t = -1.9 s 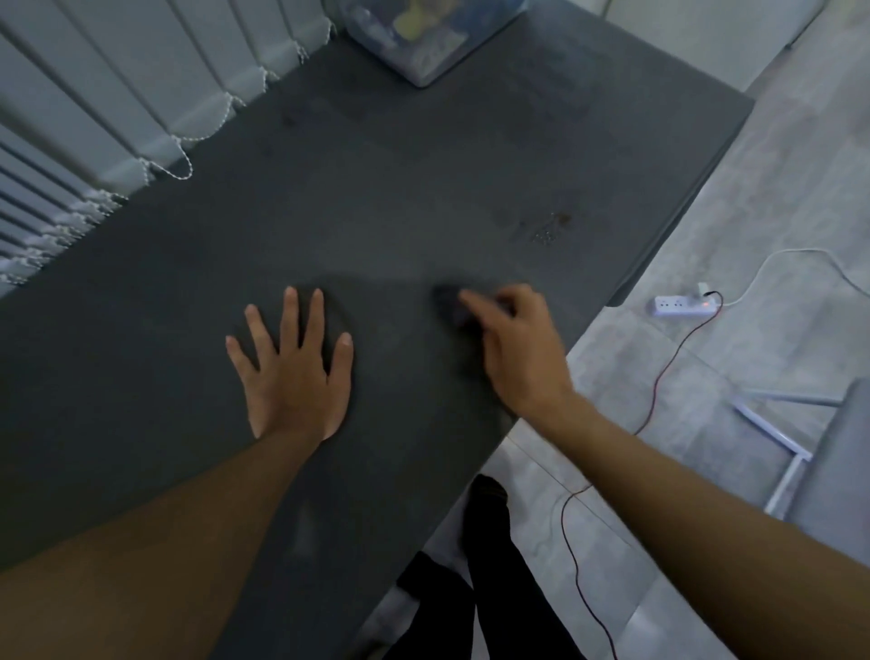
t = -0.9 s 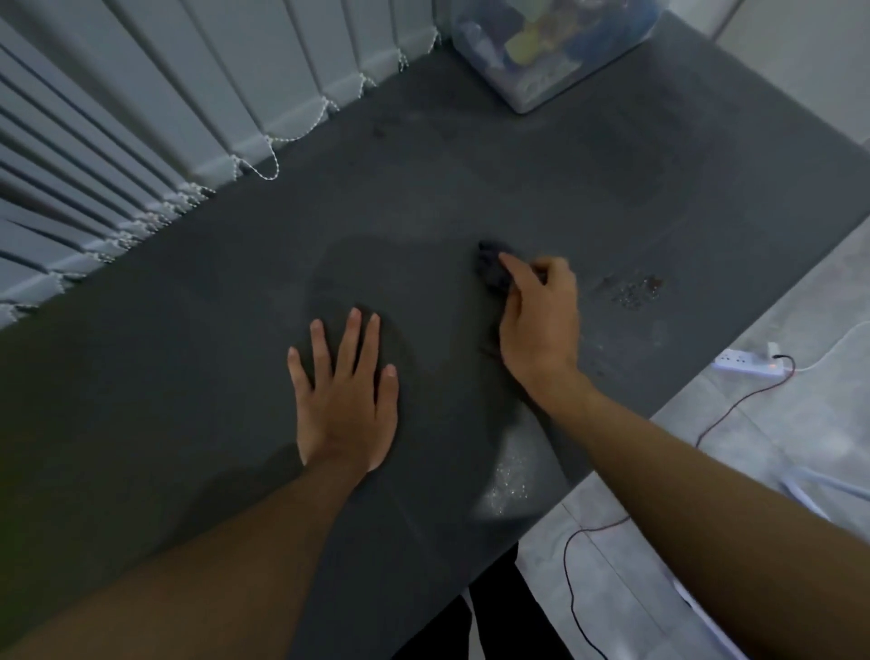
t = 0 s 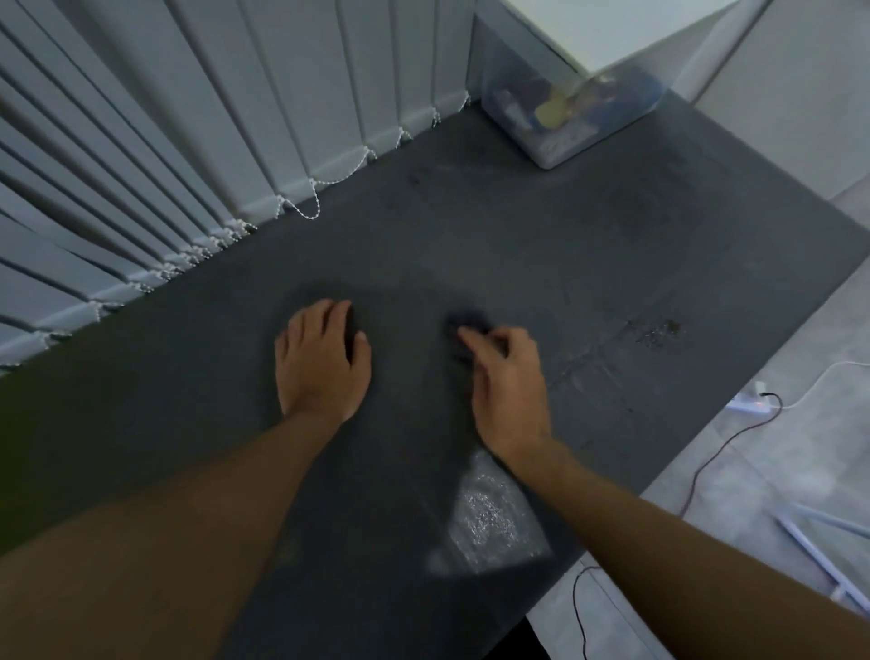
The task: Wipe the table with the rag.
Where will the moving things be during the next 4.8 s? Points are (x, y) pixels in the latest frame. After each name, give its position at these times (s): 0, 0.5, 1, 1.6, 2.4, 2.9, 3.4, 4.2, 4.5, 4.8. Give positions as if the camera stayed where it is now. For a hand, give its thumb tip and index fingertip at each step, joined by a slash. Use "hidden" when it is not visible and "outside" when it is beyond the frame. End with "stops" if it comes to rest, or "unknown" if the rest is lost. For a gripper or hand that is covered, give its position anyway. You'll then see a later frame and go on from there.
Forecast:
dark rag: (469, 335) (384, 312) (379, 241) (389, 185) (462, 139) (391, 190) (433, 210) (447, 237) (429, 297) (497, 298)
left hand: (355, 336)/(341, 308) (320, 285)/(297, 249) (321, 286)/(297, 247) (322, 285)/(298, 247) (322, 286)/(299, 249) (322, 285)/(298, 247) (322, 286)/(309, 248) (322, 282)/(309, 246) (342, 288)/(340, 255) (366, 293)/(357, 265)
right hand: (480, 353)/(465, 327) (400, 325)/(380, 307) (403, 242)/(385, 229) (406, 193)/(388, 182) (474, 162)/(465, 142) (417, 212)/(388, 200) (465, 225)/(440, 206) (474, 247)/(453, 226) (451, 305)/(424, 299) (518, 317)/(493, 294)

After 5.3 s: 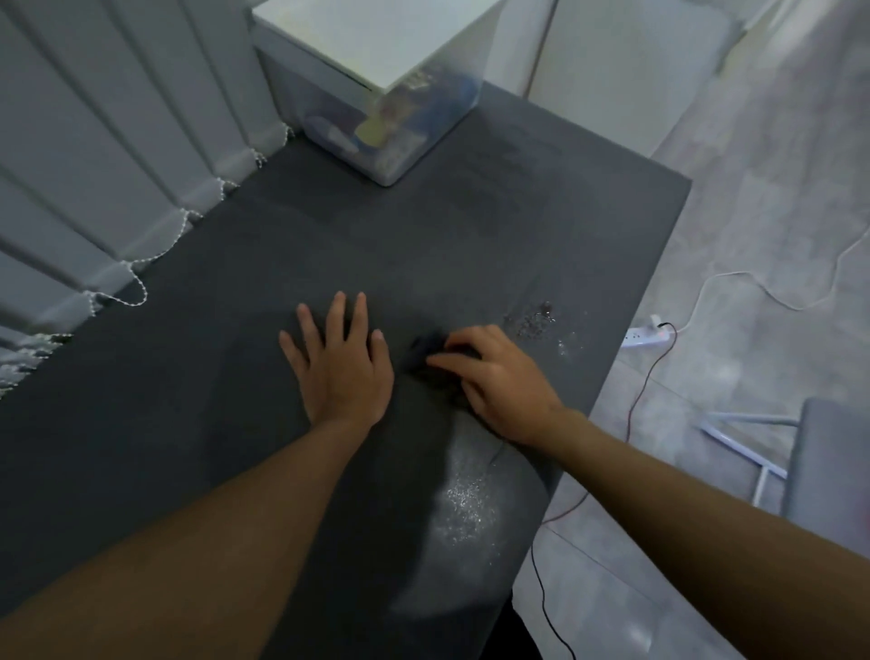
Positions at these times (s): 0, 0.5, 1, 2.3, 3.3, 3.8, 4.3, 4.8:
dark rag: (435, 358) (493, 314) (556, 283) (498, 401) (508, 304) (464, 306) (427, 278) (393, 227)
left hand: (376, 334)/(355, 296) (398, 331)/(363, 290) (398, 331)/(364, 290) (397, 333)/(363, 293) (398, 331)/(361, 289) (379, 295)/(346, 279) (372, 286)/(332, 249) (374, 285)/(333, 249)
right hand: (465, 365)/(434, 356) (524, 319)/(497, 305) (579, 293)/(557, 276) (523, 416)/(501, 405) (531, 320)/(508, 300) (483, 309)/(455, 311) (448, 281)/(421, 288) (421, 223)/(391, 224)

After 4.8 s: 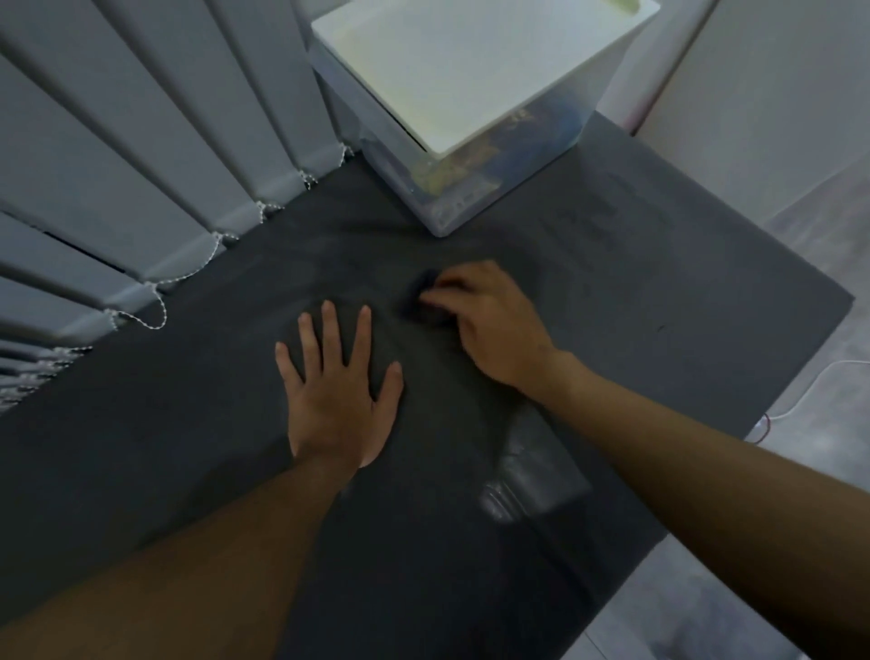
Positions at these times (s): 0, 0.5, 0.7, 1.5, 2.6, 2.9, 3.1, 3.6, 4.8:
dark rag: (430, 298) (522, 265) (492, 312) (576, 399) (709, 320) (631, 341) (716, 268) (696, 236) (572, 204)
left hand: (393, 362)/(358, 308) (393, 361)/(358, 307) (390, 358)/(359, 308) (461, 360)/(441, 311) (566, 335)/(535, 278) (567, 335)/(535, 279) (568, 335)/(536, 279) (569, 333)/(534, 277) (562, 334)/(528, 282)
right hand: (462, 304)/(429, 291) (560, 272)/(524, 256) (521, 331)/(483, 322) (602, 425)/(567, 405) (749, 333)/(715, 308) (663, 356)/(627, 344) (746, 287)/(719, 258) (719, 253)/(696, 231) (591, 213)/(555, 199)

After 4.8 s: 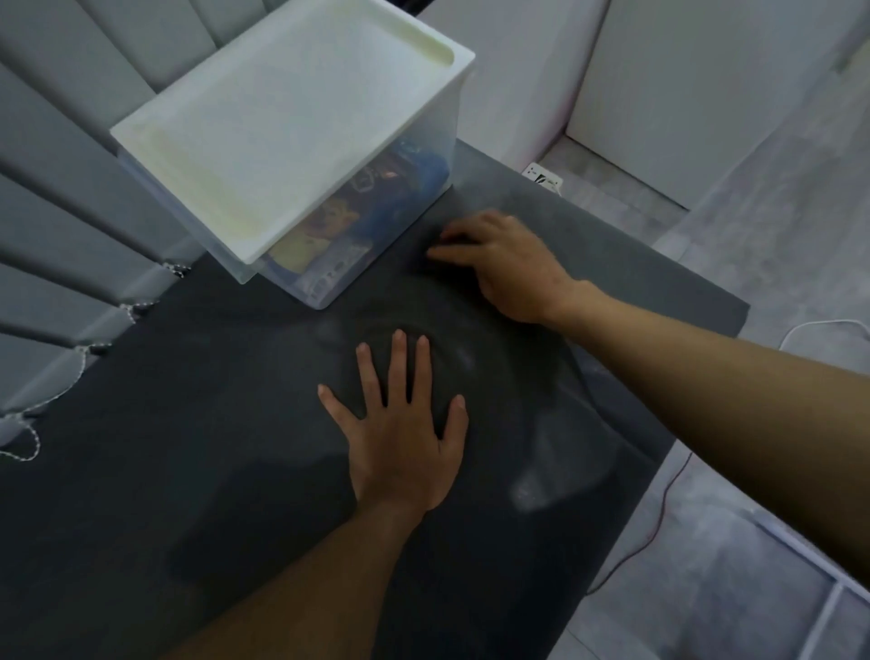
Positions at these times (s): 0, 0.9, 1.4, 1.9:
dark rag: (449, 253) (546, 225) (611, 272) (627, 300)
right hand: (468, 260)/(431, 250) (582, 238)/(554, 215) (639, 305)/(622, 258) (640, 332)/(633, 287)

